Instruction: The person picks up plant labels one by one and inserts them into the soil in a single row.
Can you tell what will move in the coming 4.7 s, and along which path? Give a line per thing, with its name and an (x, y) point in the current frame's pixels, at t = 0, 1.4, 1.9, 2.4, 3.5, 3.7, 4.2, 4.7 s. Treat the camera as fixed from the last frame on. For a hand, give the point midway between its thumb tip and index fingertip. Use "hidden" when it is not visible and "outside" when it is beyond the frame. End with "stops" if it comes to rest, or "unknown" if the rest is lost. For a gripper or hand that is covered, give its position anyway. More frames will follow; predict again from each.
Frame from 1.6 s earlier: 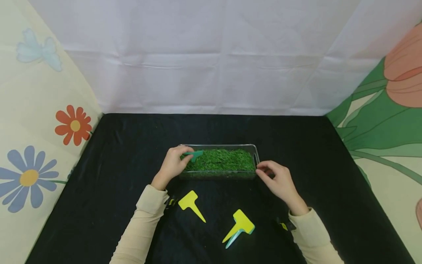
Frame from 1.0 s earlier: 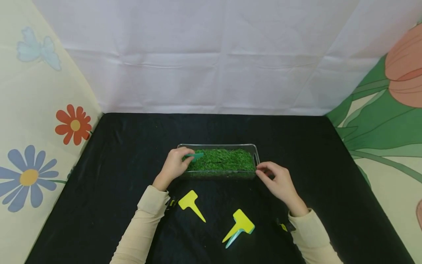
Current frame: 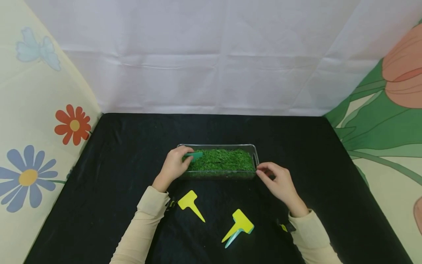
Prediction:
left hand: (202, 156) (180, 169) (176, 175) (190, 182) (202, 189) stops
right hand: (267, 172) (265, 178) (266, 183) (265, 183) (253, 198) (251, 203) (251, 209) (255, 211)

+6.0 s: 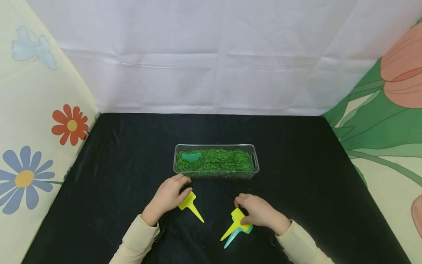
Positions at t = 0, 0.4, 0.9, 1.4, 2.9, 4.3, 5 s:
yellow plant label: (238, 221) (238, 221) (238, 219) (236, 216) (231, 204) (230, 196) (228, 188)
left hand: (200, 187) (200, 187) (200, 187) (200, 187) (224, 205) (224, 203) (224, 197)
right hand: (247, 218) (247, 217) (246, 211) (245, 208) (242, 198) (242, 191) (241, 187)

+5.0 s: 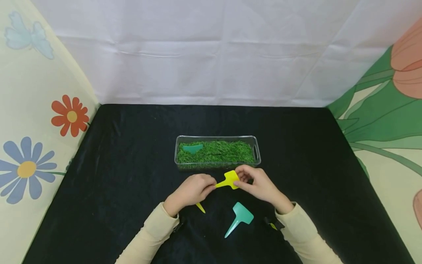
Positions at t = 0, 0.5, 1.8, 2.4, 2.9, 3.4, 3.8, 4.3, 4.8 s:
yellow plant label: (229, 180) (229, 175) (227, 176) (223, 178) (218, 168) (213, 151) (211, 145) stops
left hand: (225, 189) (225, 184) (235, 175) (233, 177) (227, 166) (221, 149) (220, 143) stops

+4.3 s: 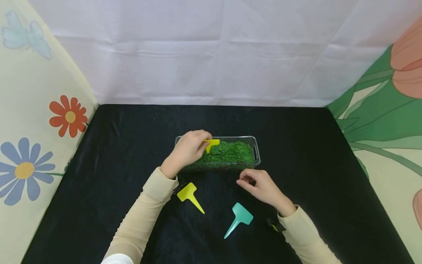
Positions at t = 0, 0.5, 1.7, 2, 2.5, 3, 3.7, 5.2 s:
left hand: (220, 142) (219, 143) (220, 146) (220, 147) (220, 147) (219, 147) (218, 150) (206, 159)

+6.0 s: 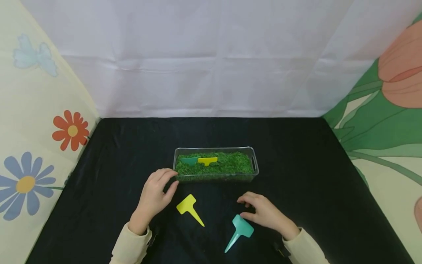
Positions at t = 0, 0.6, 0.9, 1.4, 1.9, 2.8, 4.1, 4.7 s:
teal plant label: (241, 229) (241, 229) (241, 229) (240, 229) (240, 229) (239, 223) (232, 202) (230, 196)
right hand: (247, 210) (248, 216) (248, 219) (248, 224) (248, 222) (247, 215) (241, 197) (241, 191)

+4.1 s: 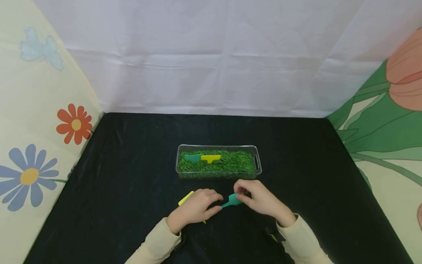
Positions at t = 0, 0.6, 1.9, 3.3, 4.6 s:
teal plant label: (234, 200) (232, 194) (233, 183) (248, 154) (226, 154)
left hand: (232, 205) (231, 203) (232, 187) (191, 174) (171, 160)
right hand: (244, 196) (244, 190) (242, 184) (257, 155) (234, 155)

